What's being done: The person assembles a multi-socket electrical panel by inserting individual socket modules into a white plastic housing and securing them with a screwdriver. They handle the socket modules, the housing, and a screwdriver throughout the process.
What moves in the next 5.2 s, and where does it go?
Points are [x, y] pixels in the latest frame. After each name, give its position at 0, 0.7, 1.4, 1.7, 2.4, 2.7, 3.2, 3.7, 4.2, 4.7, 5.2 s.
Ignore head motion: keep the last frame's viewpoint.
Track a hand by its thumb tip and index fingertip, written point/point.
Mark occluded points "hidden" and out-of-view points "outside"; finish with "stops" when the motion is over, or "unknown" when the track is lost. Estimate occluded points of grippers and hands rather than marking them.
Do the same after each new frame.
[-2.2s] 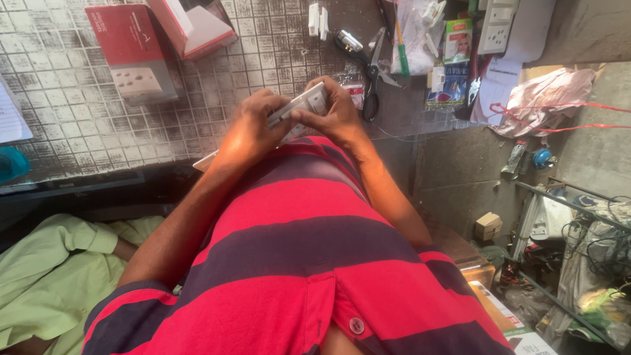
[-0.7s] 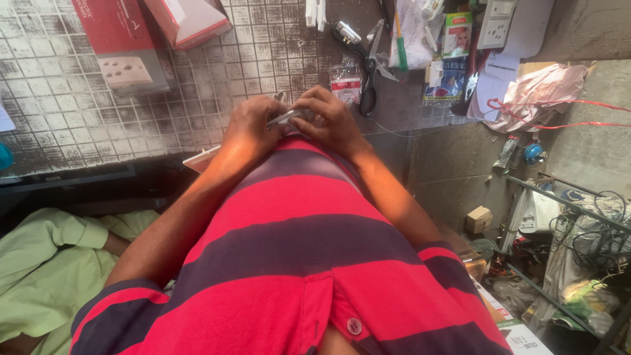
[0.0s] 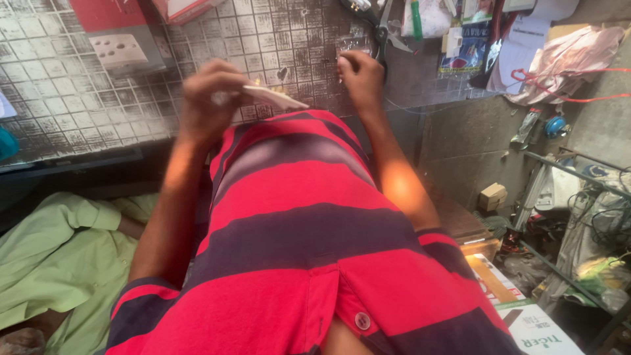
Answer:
white multi-socket panel: [258, 95] [265, 160] [271, 163] [270, 163] [268, 165] [271, 162] [268, 166] [272, 163] [266, 168] stops
left hand: [256, 92]/[254, 86] [253, 161]/[270, 146] [251, 169]/[267, 151] [253, 168]/[268, 153] [254, 173]/[261, 158] [265, 175]/[267, 154] [264, 171]/[260, 152] [264, 169]/[265, 153] [258, 166]/[261, 154] stops
right hand: [337, 51]/[336, 46] [322, 79]/[323, 89] [288, 147]/[285, 144] [285, 147]/[284, 145] [282, 153]/[281, 142] [286, 158]/[281, 147] [286, 157]/[283, 150] [285, 156]/[287, 150] [279, 161]/[280, 148] stops

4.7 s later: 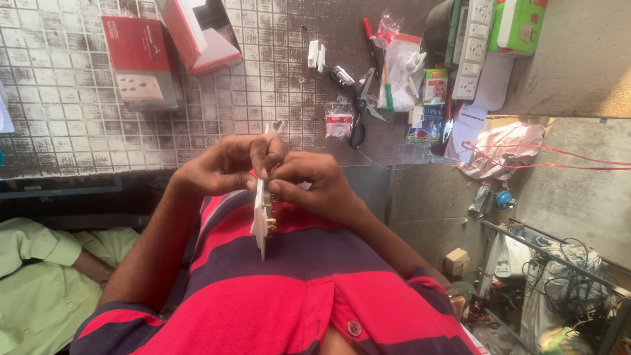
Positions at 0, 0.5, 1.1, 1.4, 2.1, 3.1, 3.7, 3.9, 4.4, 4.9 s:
white multi-socket panel: [261, 192] [261, 193] [254, 192] [261, 192] [260, 191] [261, 188] [239, 118] [240, 122] [245, 120] [248, 122]
green and yellow screwdriver: [386, 80] [386, 80] [386, 80] [386, 80] [386, 80] [386, 80] [386, 84] [386, 89] [291, 131] [289, 124]
left hand: [253, 191]/[257, 182] [253, 189]/[259, 182] [247, 189]/[251, 181] [252, 189]/[256, 181] [253, 193]/[257, 182] [255, 189]/[271, 176] [248, 104]/[242, 95] [250, 107]/[244, 98] stops
right hand: [275, 188]/[273, 183] [272, 188]/[274, 181] [272, 194]/[264, 180] [279, 185]/[276, 170] [276, 191]/[271, 179] [276, 180]/[276, 180] [379, 95]/[392, 83] [383, 95]/[391, 90] [298, 144]/[299, 129] [293, 135]/[296, 124]

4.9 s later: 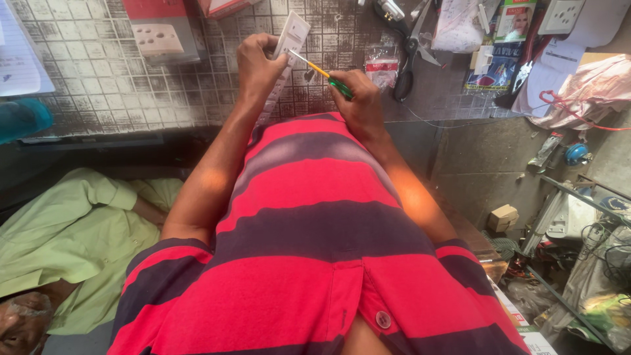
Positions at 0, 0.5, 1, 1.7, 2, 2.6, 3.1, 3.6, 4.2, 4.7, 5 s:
white multi-socket panel: [279, 71] [282, 71] [284, 71] [285, 72] [284, 70] [288, 72] stops
green and yellow screwdriver: [324, 75] [323, 76] [326, 76] [331, 75] [326, 77] [329, 80] [331, 83] [332, 81] [332, 83] [336, 84] [331, 88]
left hand: [284, 55]/[279, 43] [287, 55]/[284, 42] [290, 55]/[284, 48] [292, 57]/[289, 50] [291, 58]/[289, 48] [293, 60]/[289, 49] [293, 63]/[290, 56] stops
right hand: [329, 87]/[332, 74] [330, 85]/[328, 77] [330, 87]/[331, 76] [333, 83]/[340, 75] [330, 80]/[335, 77] [332, 80]/[339, 80] [332, 92]/[341, 86] [336, 91]/[345, 82] [335, 92]/[344, 85] [337, 94]/[348, 86] [334, 88]/[339, 104]

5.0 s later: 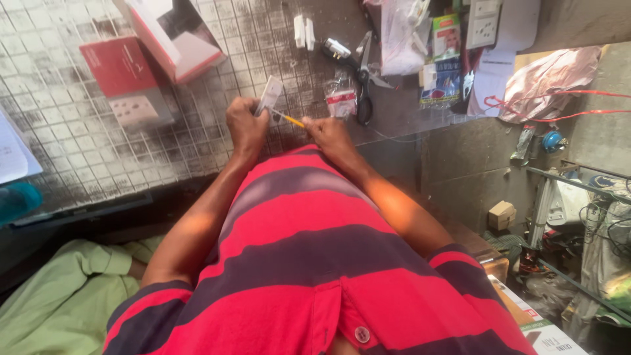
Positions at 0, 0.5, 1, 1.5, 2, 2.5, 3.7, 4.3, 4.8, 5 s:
right hand: [303, 122]/[312, 135] [305, 117]/[309, 132] [308, 116]/[316, 129] [305, 117]/[313, 134] [307, 123]/[315, 134] [303, 117]/[311, 129] [304, 127]/[313, 121] [303, 120]/[309, 119] [302, 118]/[307, 122] [300, 122]/[305, 122]

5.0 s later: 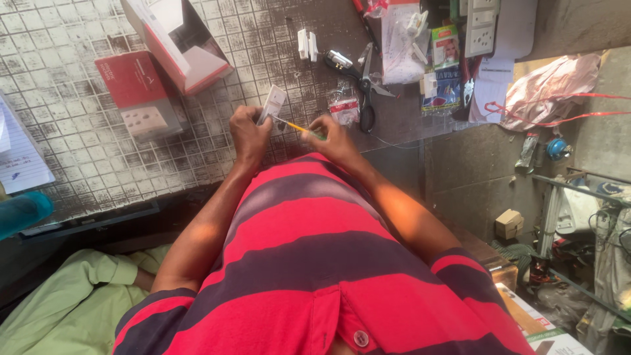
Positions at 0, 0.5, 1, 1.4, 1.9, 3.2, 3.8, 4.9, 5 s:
right hand: [304, 131]/[309, 131] [305, 134]/[311, 130] [305, 130]/[311, 139] [309, 135]/[312, 123] [302, 133]/[307, 138] [303, 138]/[304, 126] [301, 134]/[308, 129] [302, 128]/[307, 146] [302, 125]/[306, 139]

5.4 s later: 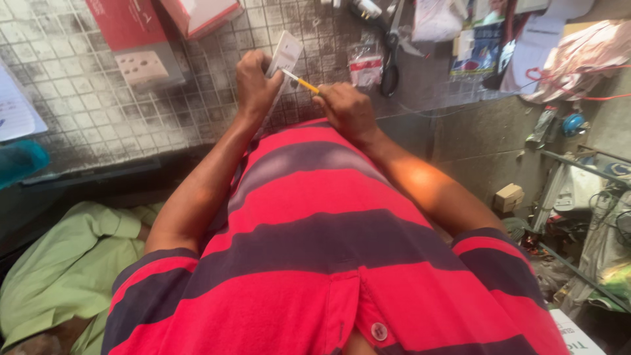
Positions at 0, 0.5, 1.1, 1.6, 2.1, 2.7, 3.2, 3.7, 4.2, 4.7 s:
white multi-socket panel: [275, 79] [276, 81] [272, 80] [271, 81] [271, 82] [272, 82] [271, 81] [272, 80] [272, 81] [257, 85]
left hand: [279, 69]/[268, 71] [282, 68]/[271, 68] [278, 67]/[268, 65] [277, 66]/[267, 65] [277, 67]/[270, 67] [274, 68]/[268, 68] [273, 71]/[269, 69] [273, 69]/[266, 70] [278, 69]/[266, 65] [272, 73]/[266, 43]
right hand: [315, 101]/[320, 90] [320, 85]/[318, 101] [315, 99]/[319, 86] [314, 96]/[318, 85] [312, 95]/[316, 87] [311, 98]/[315, 85] [311, 97]/[317, 88] [313, 99]/[317, 88] [316, 83]/[316, 90] [320, 103]/[323, 92]

